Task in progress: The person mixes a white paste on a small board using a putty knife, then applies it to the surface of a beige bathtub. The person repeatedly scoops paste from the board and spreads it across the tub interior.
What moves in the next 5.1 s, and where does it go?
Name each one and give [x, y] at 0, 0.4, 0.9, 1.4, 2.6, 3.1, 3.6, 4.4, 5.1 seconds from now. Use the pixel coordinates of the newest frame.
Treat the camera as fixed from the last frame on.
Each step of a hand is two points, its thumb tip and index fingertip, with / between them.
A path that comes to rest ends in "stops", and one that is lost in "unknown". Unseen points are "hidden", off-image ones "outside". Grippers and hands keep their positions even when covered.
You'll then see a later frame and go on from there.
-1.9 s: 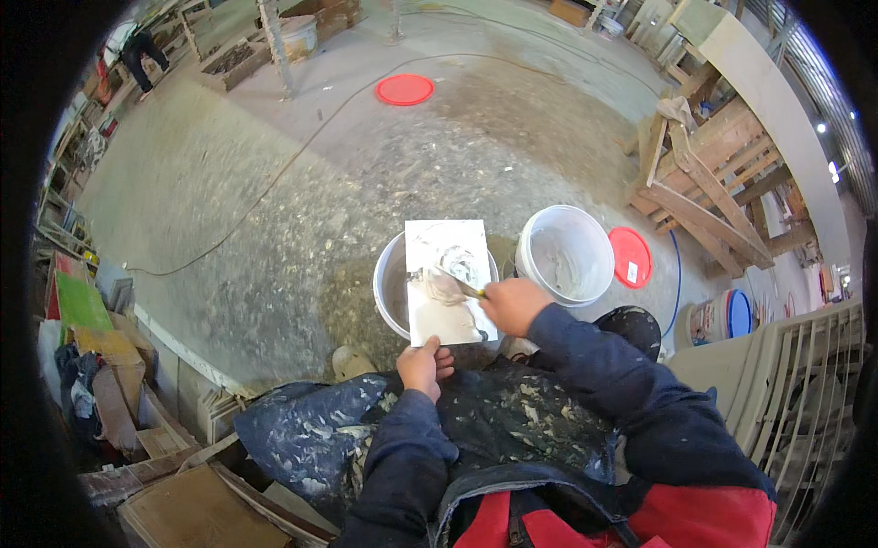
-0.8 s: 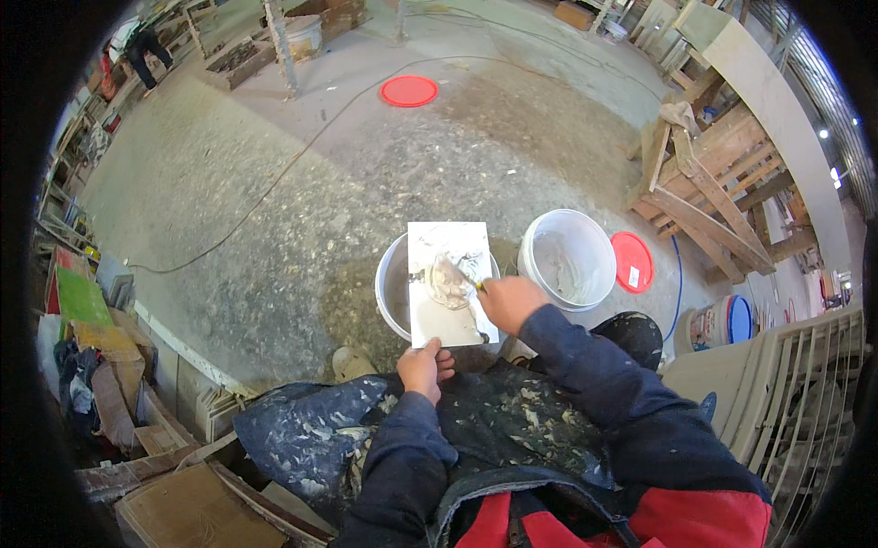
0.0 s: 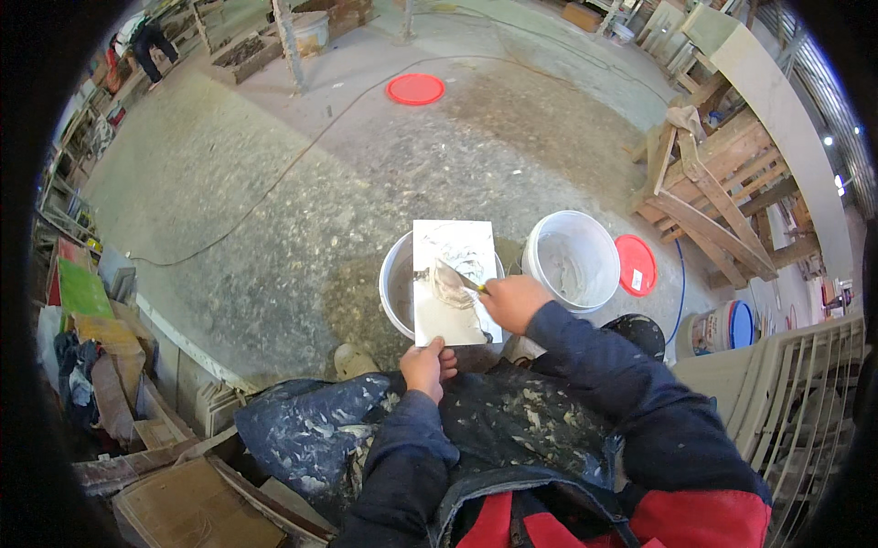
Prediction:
putty knife with yellow and black handle: [466, 282] [468, 285] [503, 272] [490, 250] [476, 255] [463, 284] [500, 277] [509, 261] [508, 277]
right hand: [485, 295]/[497, 299] [487, 296]/[499, 300] [514, 278]/[524, 278] [500, 265]/[511, 269] [488, 269]/[497, 273] [482, 300]/[495, 303] [517, 283]/[526, 286] [519, 266]/[529, 267] [519, 280]/[530, 277]

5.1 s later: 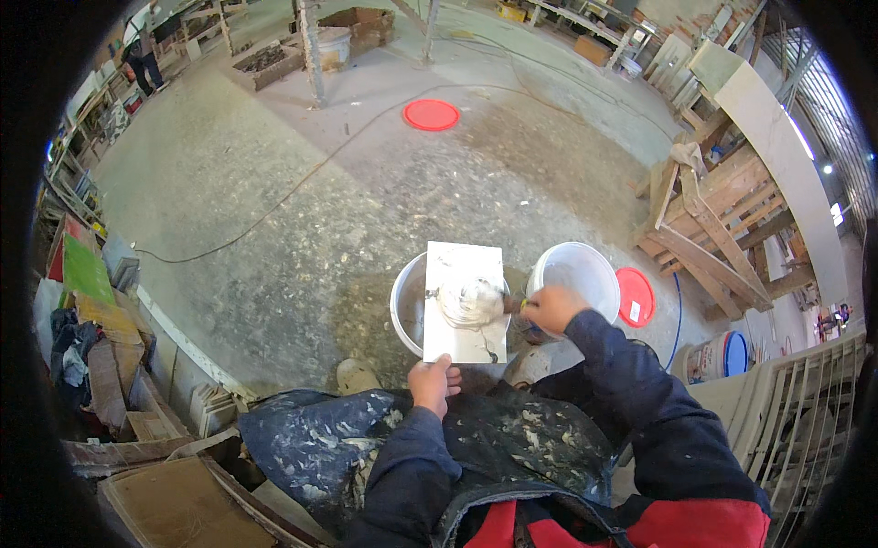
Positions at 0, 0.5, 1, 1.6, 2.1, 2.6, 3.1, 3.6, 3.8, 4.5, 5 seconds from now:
putty knife with yellow and black handle: [510, 306] [495, 278] [467, 309] [519, 361] [526, 282] [453, 256] [490, 310] [516, 368] [490, 359] [477, 323] [463, 320]
right hand: [521, 308]/[531, 306] [503, 292]/[514, 295] [483, 323]/[492, 325] [522, 355]/[517, 364] [531, 277]/[526, 281] [458, 249]/[453, 247] [509, 310]/[507, 309] [524, 369]/[517, 362] [494, 361]/[489, 363] [507, 343]/[494, 334] [489, 339]/[477, 329]

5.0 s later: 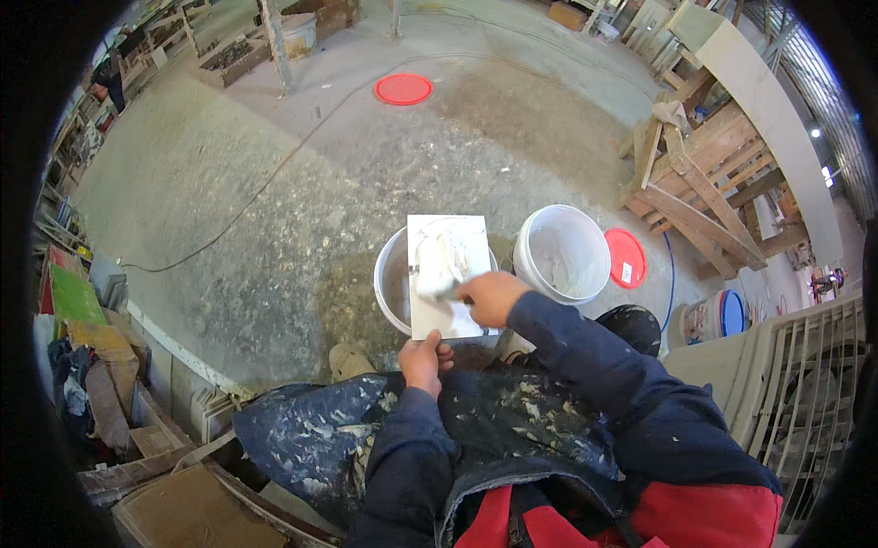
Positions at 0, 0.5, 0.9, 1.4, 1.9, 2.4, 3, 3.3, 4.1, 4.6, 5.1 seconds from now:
putty knife with yellow and black handle: [449, 292] [455, 298] [439, 271] [465, 275] [455, 281] [496, 305] [424, 260] [440, 279] [494, 345] [467, 240] [463, 241]
right hand: [478, 309]/[464, 300] [479, 313]/[471, 309] [463, 289]/[449, 279] [484, 295]/[471, 283] [474, 302]/[464, 290] [509, 303]/[499, 303] [428, 252]/[420, 253] [444, 311]/[442, 305] [501, 345]/[494, 341] [497, 253]/[485, 241] [485, 252]/[476, 247]

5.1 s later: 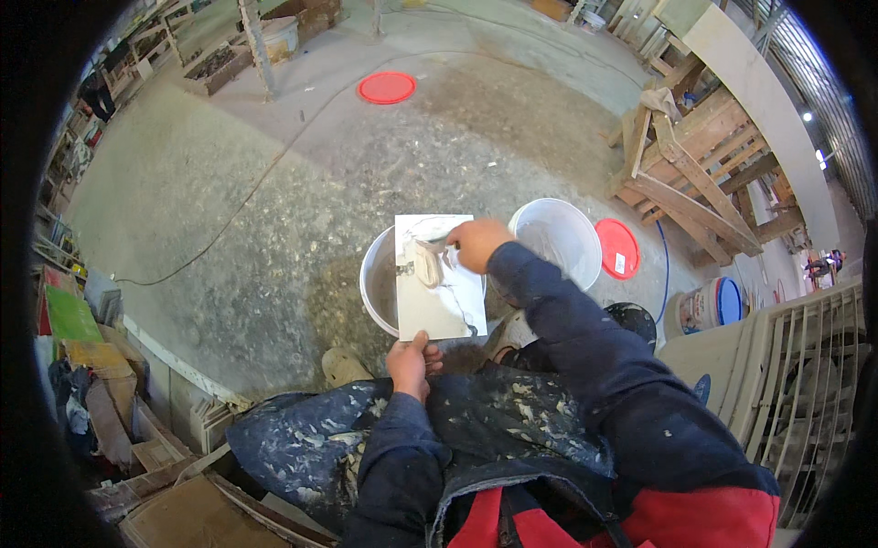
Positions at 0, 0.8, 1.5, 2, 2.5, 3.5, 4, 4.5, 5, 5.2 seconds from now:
putty knife with yellow and black handle: [442, 247] [454, 282] [437, 288] [475, 276] [458, 245] [466, 276] [496, 261] [472, 301] [462, 269] [452, 283]
small brownish nozzle bottle: hidden hidden hidden hidden hidden hidden [276, 453] [240, 455] [237, 340] [328, 323]
left hand: [422, 331]/[425, 337] [416, 334]/[419, 338] [418, 334]/[421, 340] [423, 334]/[423, 340] [422, 333]/[425, 337] [244, 455]/[251, 457] [279, 453]/[276, 477] [251, 445]/[242, 460] [262, 364]/[240, 305] [343, 346]/[331, 306]
right hand: [464, 257]/[456, 251] [481, 283]/[469, 278] [463, 294]/[473, 287] [487, 279]/[503, 276] [464, 262]/[477, 258] [477, 290]/[487, 280] [505, 278]/[512, 271] [490, 313]/[499, 304] [472, 282]/[481, 279] [466, 300]/[469, 295]

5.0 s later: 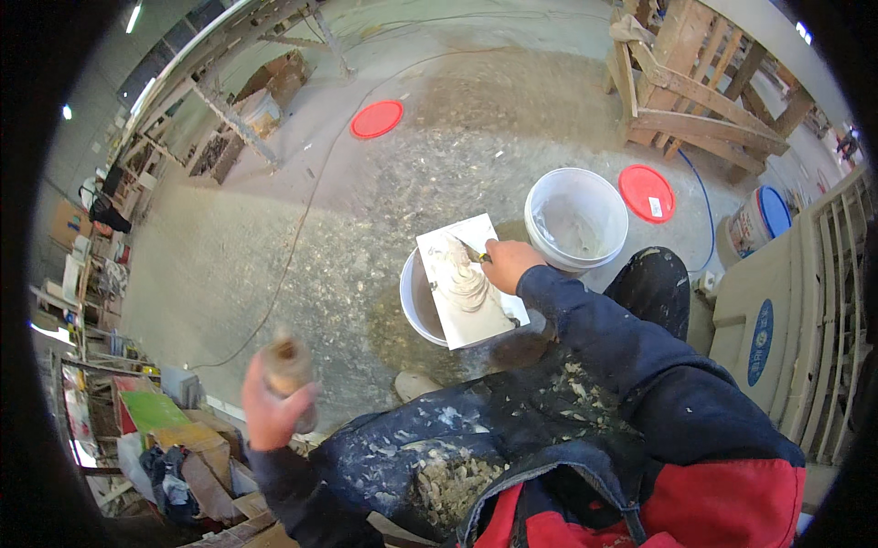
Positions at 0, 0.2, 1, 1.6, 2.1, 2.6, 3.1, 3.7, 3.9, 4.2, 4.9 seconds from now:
putty knife with yellow and black handle: [475, 255] [468, 271] [502, 269] [500, 272] [499, 272] [465, 261] [510, 268] [485, 254] [485, 284] [471, 273] [476, 274]
small brownish nozzle bottle: [288, 377] [361, 341] [388, 314] [393, 311] [396, 320] [338, 287] [299, 458] [358, 495] [357, 505] hidden hidden
left hand: [312, 389]/[284, 349] [377, 356]/[360, 326] [409, 333]/[395, 305] [414, 330]/[399, 306] [412, 335]/[396, 312] [362, 290]/[332, 274] [300, 436]/[280, 450] [359, 490]/[367, 505] [359, 494]/[366, 500] [346, 486]/[347, 471] [430, 404]/[421, 384]
right hand: [487, 263]/[496, 258] [484, 282]/[489, 277] [511, 281]/[520, 277] [509, 285]/[518, 281] [509, 283]/[519, 279] [480, 271]/[490, 266] [519, 269]/[527, 260] [497, 267]/[507, 259] [501, 285]/[507, 276] [490, 280]/[497, 271] [494, 280]/[498, 271]

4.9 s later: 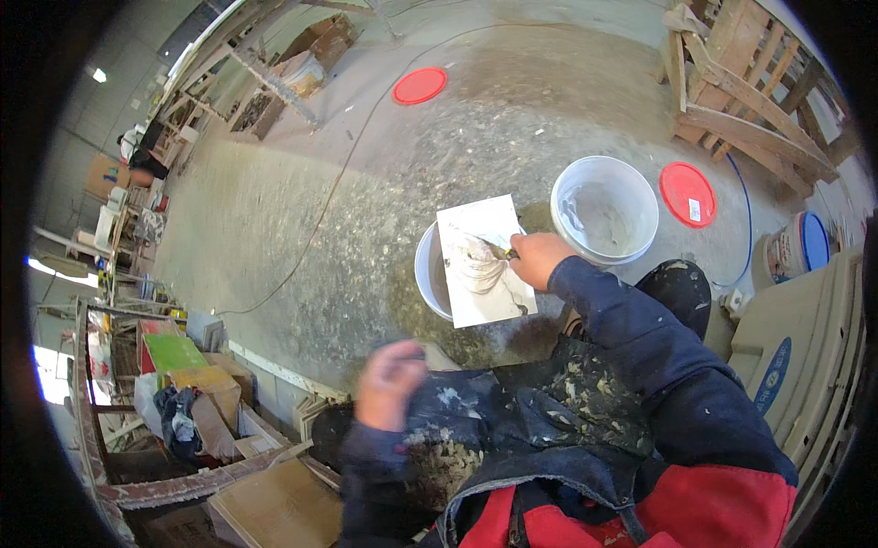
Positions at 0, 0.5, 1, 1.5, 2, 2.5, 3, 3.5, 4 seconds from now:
putty knife with yellow and black handle: [498, 252] [507, 255] [475, 264] [486, 270] [531, 249] [503, 236] [514, 274] [528, 229] [539, 303]
left hand: [427, 376]/[423, 355] [544, 358]/[555, 356] [477, 320]/[487, 322] [480, 318]/[488, 321] [480, 318]/[488, 320] [474, 319]/[481, 321] [475, 319]/[484, 321] stops
right hand: [515, 261]/[522, 251] [525, 263]/[534, 255] [495, 276]/[503, 267] [511, 275]/[516, 264] [544, 253]/[551, 245] [517, 254]/[525, 246] [527, 276]/[535, 271] [533, 247]/[545, 244] [547, 296]/[545, 302]

